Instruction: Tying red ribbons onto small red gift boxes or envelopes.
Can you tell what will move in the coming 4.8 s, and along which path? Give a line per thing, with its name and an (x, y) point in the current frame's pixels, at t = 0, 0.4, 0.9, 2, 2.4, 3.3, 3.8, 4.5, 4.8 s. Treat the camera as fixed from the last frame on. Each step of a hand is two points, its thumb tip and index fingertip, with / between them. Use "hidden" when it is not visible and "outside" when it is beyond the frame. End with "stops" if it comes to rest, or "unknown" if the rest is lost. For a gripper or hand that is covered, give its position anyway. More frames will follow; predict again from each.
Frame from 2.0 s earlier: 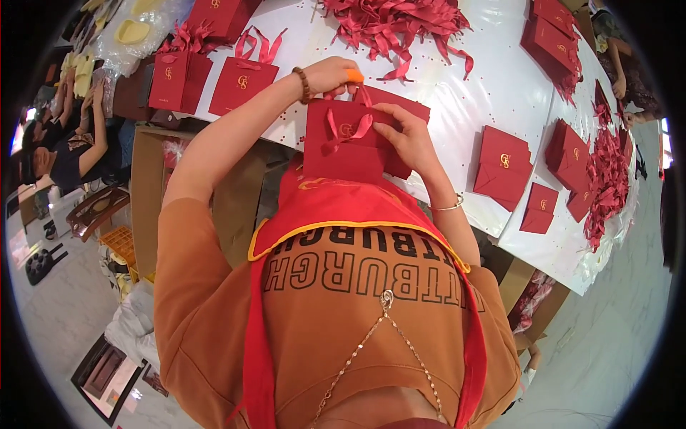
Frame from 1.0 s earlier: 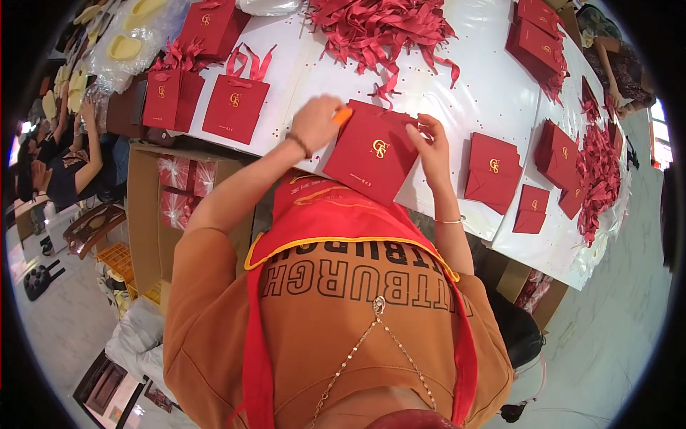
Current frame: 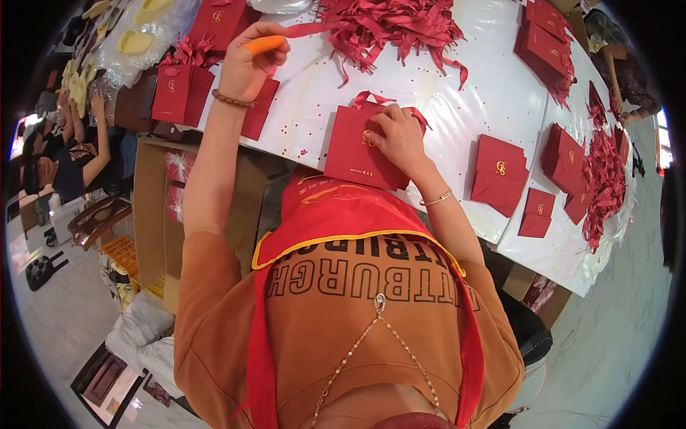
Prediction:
red satin ribbon: (374, 99) (366, 93) (377, 99) (371, 101) (379, 101) (369, 103) (377, 104) (369, 106) (363, 107)
red satin ribbon: (305, 30) (281, 69) (284, 126) (296, 115) (305, 113) (316, 125) (330, 126) (309, 120) (342, 110)
left hand: (276, 43)/(284, 30) (228, 37)/(244, 18) (354, 121)/(358, 117) (350, 123)/(354, 118) (357, 120)/(358, 113) (358, 111)/(357, 115) (312, 129)/(322, 108) (290, 97)/(297, 89) (339, 126)/(343, 121)
right hand: (370, 135)/(374, 117) (366, 131)/(362, 109) (367, 127)/(370, 111) (361, 129)/(358, 116) (364, 130)/(359, 115) (358, 139)/(363, 128) (365, 133)/(366, 116) (357, 135)/(359, 119) (369, 140)/(373, 122)

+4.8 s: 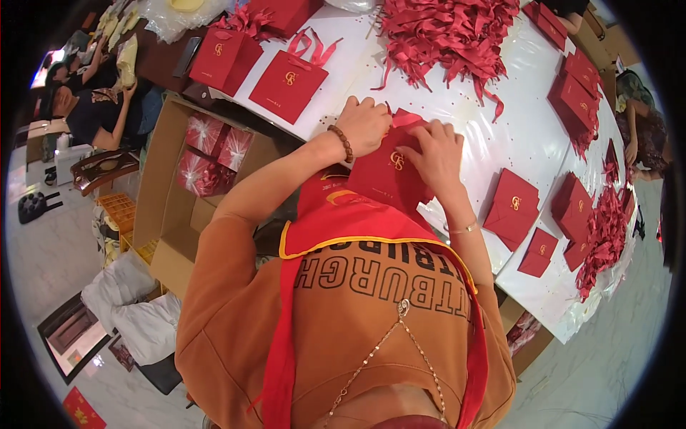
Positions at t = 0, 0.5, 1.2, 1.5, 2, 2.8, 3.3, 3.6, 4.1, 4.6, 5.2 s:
red satin ribbon: (405, 117) (407, 116) (406, 118) (404, 118) (403, 116) (390, 111) (393, 105) (400, 105) stops
red satin ribbon: (384, 115) (358, 137) (356, 134) (358, 133) (358, 133) (366, 133) (370, 122) (362, 125) (364, 125) (363, 124) (358, 127)
left hand: (378, 130)/(382, 126) (368, 93)/(373, 88) (402, 143)/(404, 140) (404, 147)/(406, 143) (407, 145)/(409, 143) (405, 144)/(406, 140) (409, 139)/(413, 136) (410, 137)/(412, 133) (411, 138)/(415, 130) (409, 142)/(414, 135) (409, 137)/(412, 128)
right hand: (404, 149)/(412, 133) (416, 149)/(426, 139) (418, 155)/(419, 145) (415, 153)/(420, 144) (414, 153)/(415, 140) (419, 146)/(420, 136) (422, 143)/(420, 136) (421, 145)/(420, 135) (422, 147)/(422, 136) (421, 148)/(423, 138) (419, 151)/(421, 141)

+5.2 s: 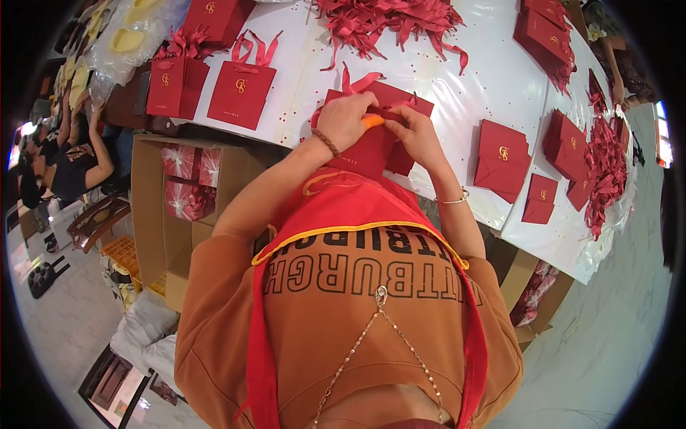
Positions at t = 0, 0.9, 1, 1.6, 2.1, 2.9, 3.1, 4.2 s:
red paper gift bag with gold logo: (358, 139) (350, 133) (350, 133) (346, 133) (351, 130) (236, 93) stops
red satin ribbon: (318, 116) (334, 126) (334, 126) (375, 96) (361, 81) (250, 58) (256, 56) (251, 57)
left hand: (373, 112)/(374, 102) (355, 68)/(347, 72) (352, 71)/(343, 71) (378, 92)/(356, 95) (354, 47)/(357, 51) (227, 73)/(215, 59) (232, 76)/(226, 66) (315, 126)/(325, 113)
right hand: (387, 123)/(387, 113) (383, 125)/(383, 114) (383, 125)/(383, 114) (381, 120)/(381, 103) (373, 127)/(388, 91) (364, 105)/(368, 89) (371, 112)/(370, 102) (365, 116)/(365, 107)

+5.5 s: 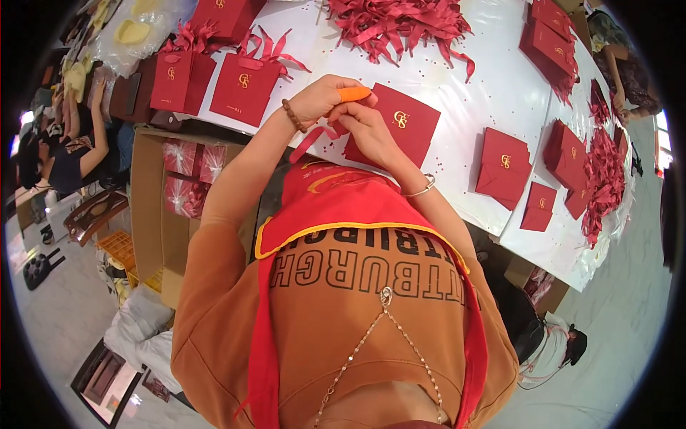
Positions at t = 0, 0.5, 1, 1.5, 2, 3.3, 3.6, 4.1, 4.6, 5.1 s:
red paper gift bag with gold logo: (397, 129) (395, 129) (384, 140) (381, 149) (381, 148) (374, 147) (378, 144) (391, 140) (376, 141) (374, 142)
red satin ribbon: (314, 135) (317, 123) (310, 153) (318, 161) hidden (346, 132) (351, 127) (337, 124) (330, 97) (369, 94)
left hand: (361, 90)/(369, 100) (331, 68)/(334, 73) (362, 110)/(365, 107) (365, 116)/(364, 113) (369, 115)/(370, 111) (384, 96)/(382, 100) (363, 87)/(364, 85) (301, 150)/(312, 123) (297, 67)/(306, 59) (368, 103)/(366, 97)
right hand: (341, 118)/(332, 120) (398, 96)/(407, 85) (382, 124)/(392, 107) (383, 126)/(388, 111) (383, 125)/(381, 109) (375, 124)/(379, 111) (380, 119)/(381, 100) (393, 113)/(393, 98) (373, 114)/(374, 99) (401, 128)/(407, 115)

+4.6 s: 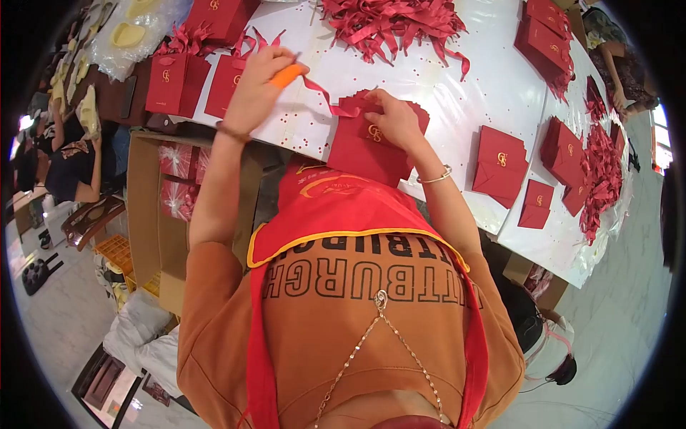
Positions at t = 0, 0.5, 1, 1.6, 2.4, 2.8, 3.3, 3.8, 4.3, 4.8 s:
red paper gift bag with gold logo: (371, 140) (369, 141) (367, 143) (366, 142) (365, 143) (362, 140) (352, 141) (353, 137) (349, 136) (347, 136)
red satin ribbon: (324, 97) (364, 94) (340, 103) (335, 107) (336, 107) (333, 105) (325, 126) (346, 127) (345, 121) (343, 117)
left hand: (290, 67)/(299, 59) (363, 102)/(361, 97) (379, 121)/(382, 114) (377, 122)/(377, 119) (381, 119)/(381, 117) (383, 118)/(378, 113) (371, 111)/(364, 115) (378, 84)/(370, 87) (371, 79)/(378, 83) (389, 84)/(376, 99)
right hand: (368, 114)/(369, 99) (396, 128)/(402, 114) (393, 124)/(400, 118) (392, 122)/(396, 111) (395, 121)/(392, 112) (392, 126)/(391, 113) (383, 128)/(387, 115) (381, 130)/(381, 118) (382, 129)/(383, 118) (375, 123)/(379, 109)

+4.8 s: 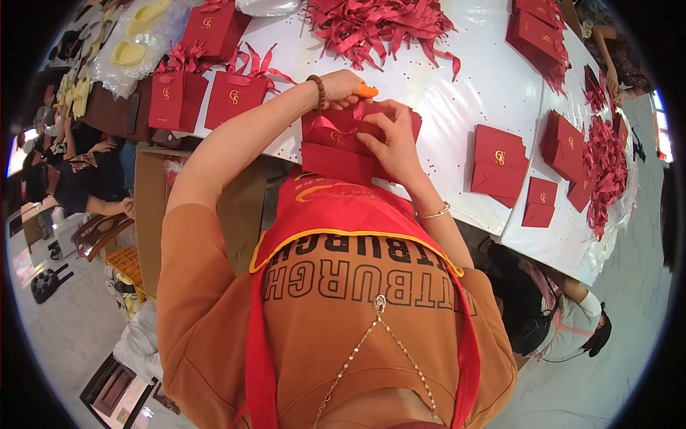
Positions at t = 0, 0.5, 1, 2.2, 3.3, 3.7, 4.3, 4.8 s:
red paper gift bag with gold logo: (339, 144) (339, 136) (370, 131) (367, 146) stops
red satin ribbon: (337, 125) (353, 96) (369, 80) (358, 102) (412, 114) (376, 89) stops
red satin ribbon: hidden hidden hidden (398, 55) (293, 131) (293, 131) (290, 136) (306, 153)
left hand: (379, 90)/(368, 105) (330, 36)/(335, 41) (358, 99)/(348, 81) (384, 47)/(390, 43) (312, 78)/(309, 66) (309, 61)/(302, 54) (323, 92)/(321, 84) (350, 115)/(356, 110)
right hand: (366, 130)/(369, 116) (366, 133)/(373, 113) (401, 105)/(408, 92) (357, 131)/(372, 110) (353, 130)/(364, 107) (365, 122)/(368, 104) (367, 124)/(371, 110) (363, 124)/(364, 112)

